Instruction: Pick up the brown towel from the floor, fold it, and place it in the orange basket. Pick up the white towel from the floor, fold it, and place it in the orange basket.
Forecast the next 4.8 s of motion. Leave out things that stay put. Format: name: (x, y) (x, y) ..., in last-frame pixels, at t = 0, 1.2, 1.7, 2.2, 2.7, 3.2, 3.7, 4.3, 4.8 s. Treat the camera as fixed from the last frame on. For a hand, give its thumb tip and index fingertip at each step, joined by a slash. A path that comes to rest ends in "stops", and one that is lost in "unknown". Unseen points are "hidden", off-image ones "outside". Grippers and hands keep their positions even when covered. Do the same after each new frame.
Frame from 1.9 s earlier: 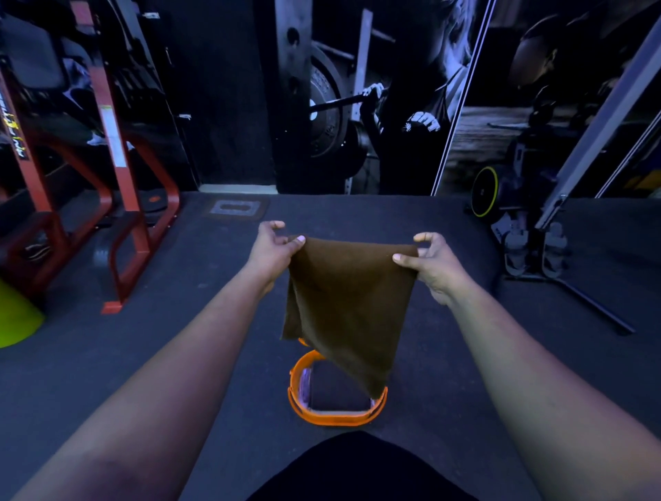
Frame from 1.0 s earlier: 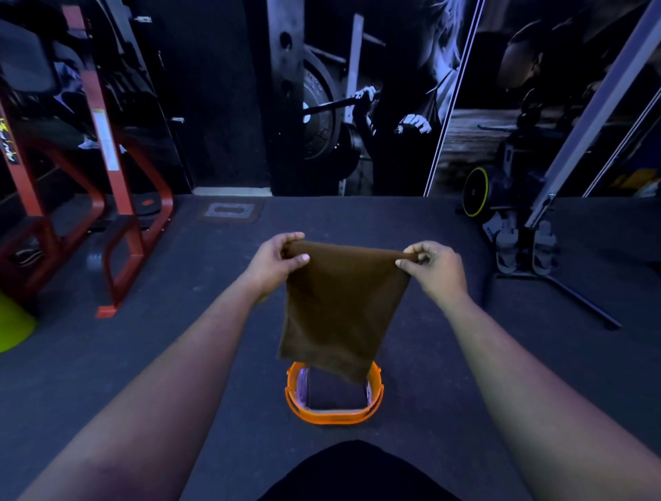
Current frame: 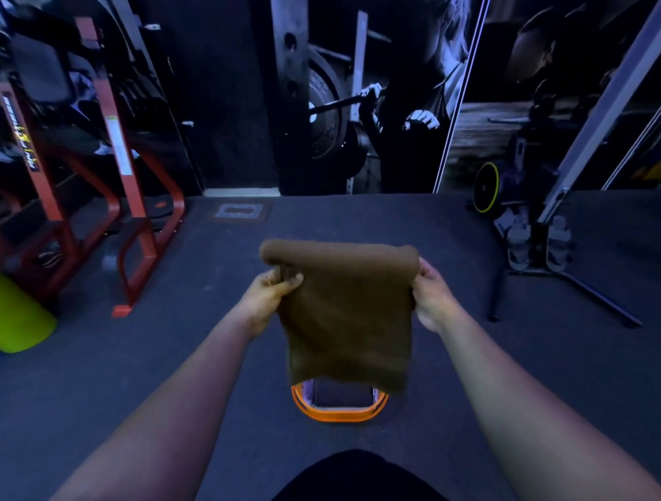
brown towel: (346, 312) (334, 314) (340, 338) (341, 358) stops
left hand: (303, 282)/(305, 274) (316, 333)/(310, 323) (315, 347)/(321, 341) (317, 384)/(327, 373) (337, 377)/(330, 364) (339, 381)/(330, 367) (339, 379)/(331, 366) (319, 363)/(302, 355) (260, 387)/(222, 396)
right hand: (394, 271)/(390, 264) (358, 335)/(361, 320) (361, 349)/(361, 344) (365, 384)/(356, 375) (349, 376)/(351, 364) (348, 381)/(353, 369) (348, 380)/(352, 367) (332, 355)/(336, 343) (270, 377)/(264, 352)

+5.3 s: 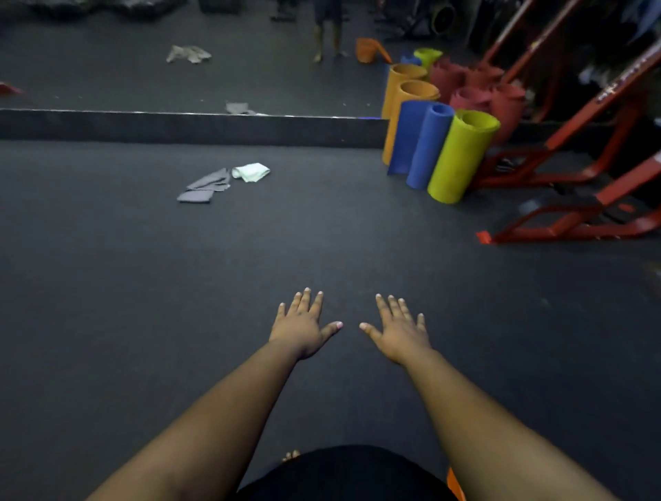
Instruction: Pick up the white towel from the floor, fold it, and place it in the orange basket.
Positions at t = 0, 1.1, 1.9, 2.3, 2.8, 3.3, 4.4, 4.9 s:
white towel: (251, 172) (251, 172) (251, 172) (251, 172) (251, 172) (251, 172) (236, 110) (232, 89)
left hand: (335, 318)/(313, 287) (215, 165)/(197, 155) (199, 105)/(190, 99) (203, 87)/(195, 85) (208, 103)/(203, 104) (229, 159)/(225, 161) (225, 108)/(225, 109) (227, 85)/(240, 85)
right hand: (357, 318)/(376, 290) (232, 159)/(243, 146) (215, 100)/(227, 95) (219, 83)/(228, 80) (222, 103)/(231, 103) (241, 162)/(247, 163) (240, 109)/(243, 114) (245, 87)/(246, 91)

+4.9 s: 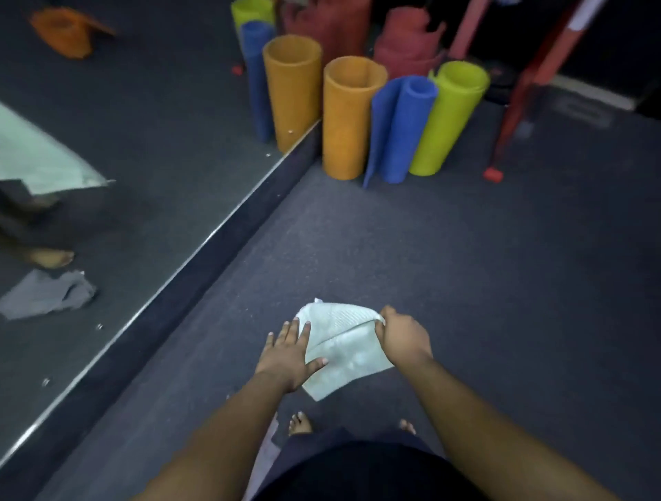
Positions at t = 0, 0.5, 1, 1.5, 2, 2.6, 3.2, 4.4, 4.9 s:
white towel: (341, 346) (576, 438) outside outside outside outside outside outside outside
left hand: (327, 355)/(306, 318) (556, 409)/(534, 351) outside outside outside outside outside outside outside
right hand: (379, 319)/(387, 323) (634, 418)/(634, 423) outside outside outside outside outside outside outside

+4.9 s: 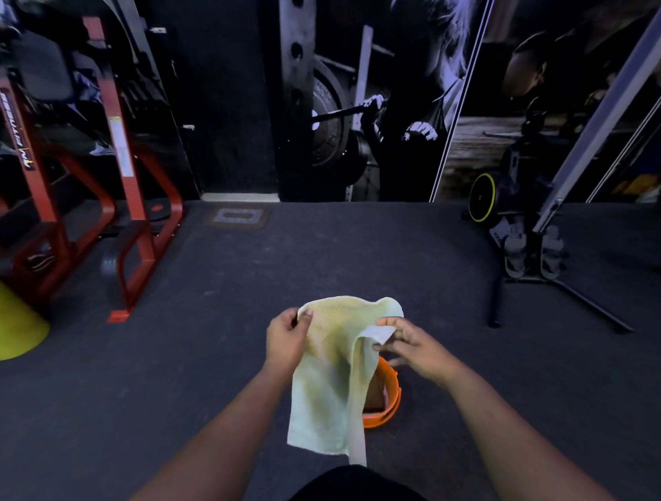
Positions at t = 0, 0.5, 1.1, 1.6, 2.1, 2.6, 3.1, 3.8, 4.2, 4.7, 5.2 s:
white towel: (336, 367) (349, 361) (363, 387) (351, 347) (357, 312) (358, 362) (388, 333) (403, 309) (370, 309) (356, 348) (354, 363)
left hand: (310, 314)/(310, 324) (341, 318)/(342, 319) (342, 312)/(346, 312) (313, 293)/(318, 298) (319, 230)/(330, 238) (336, 321)/(325, 312) (350, 319)/(352, 300) (372, 296)/(359, 290) (350, 311)/(340, 286) (335, 364)/(339, 363) (336, 380)/(342, 366)
right hand: (388, 344)/(375, 330) (361, 323)/(370, 324) (364, 320)/(373, 317) (396, 316)/(405, 315) (389, 298)/(380, 298) (405, 322)/(410, 317) (422, 318)/(421, 304) (423, 290)/(421, 288) (388, 312)/(392, 288) (375, 344)/(369, 337) (375, 375)/(362, 365)

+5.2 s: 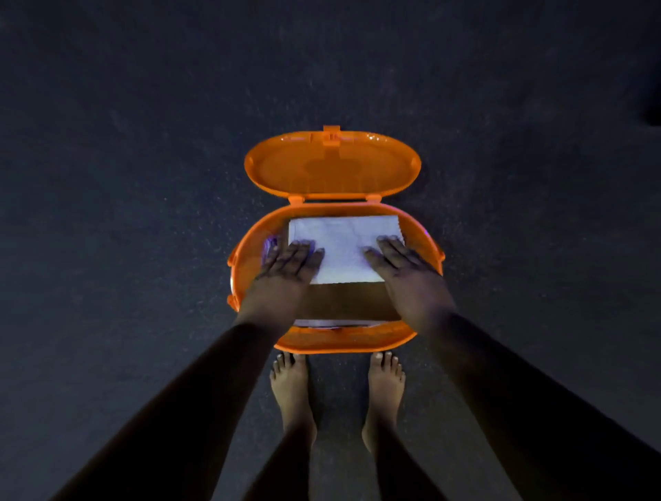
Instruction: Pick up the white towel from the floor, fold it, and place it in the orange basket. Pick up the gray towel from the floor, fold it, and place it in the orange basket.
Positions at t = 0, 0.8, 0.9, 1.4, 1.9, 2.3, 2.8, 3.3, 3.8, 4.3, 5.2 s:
white towel: (345, 248) (339, 261) stops
left hand: (298, 282)/(315, 249) (333, 267)/(315, 240) (334, 267)/(316, 239) (337, 266)/(316, 237) (256, 500)/(171, 401) unknown
right hand: (395, 277)/(366, 248) (348, 268)/(356, 240) (348, 268)/(357, 239) (349, 264)/(358, 237) (339, 417)/(352, 321) unknown

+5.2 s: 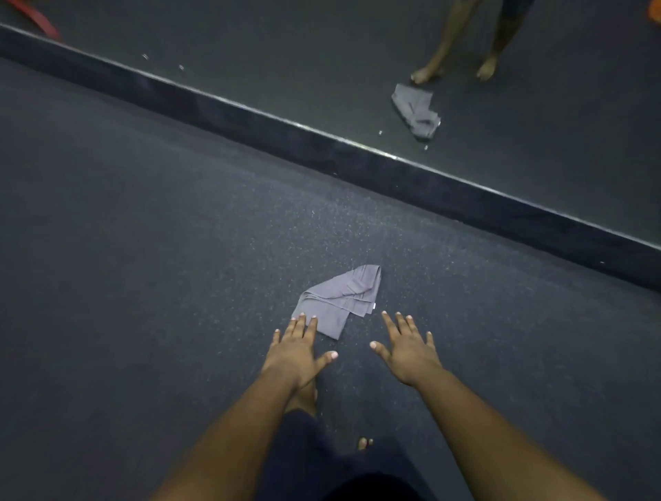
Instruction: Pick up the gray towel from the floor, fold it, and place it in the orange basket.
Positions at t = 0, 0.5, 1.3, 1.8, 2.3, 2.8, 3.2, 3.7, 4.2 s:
gray towel: (339, 297) (339, 297) (347, 288) (371, 285) (385, 463) outside outside hidden hidden
left hand: (334, 343)/(311, 308) (327, 295)/(315, 280) (337, 289)/(327, 275) (354, 272)/(356, 244) (379, 428)/(425, 387) outside unknown
right hand: (371, 334)/(386, 306) (354, 290)/(363, 280) (364, 284)/(366, 286) (392, 297)/(393, 303) outside outside unknown

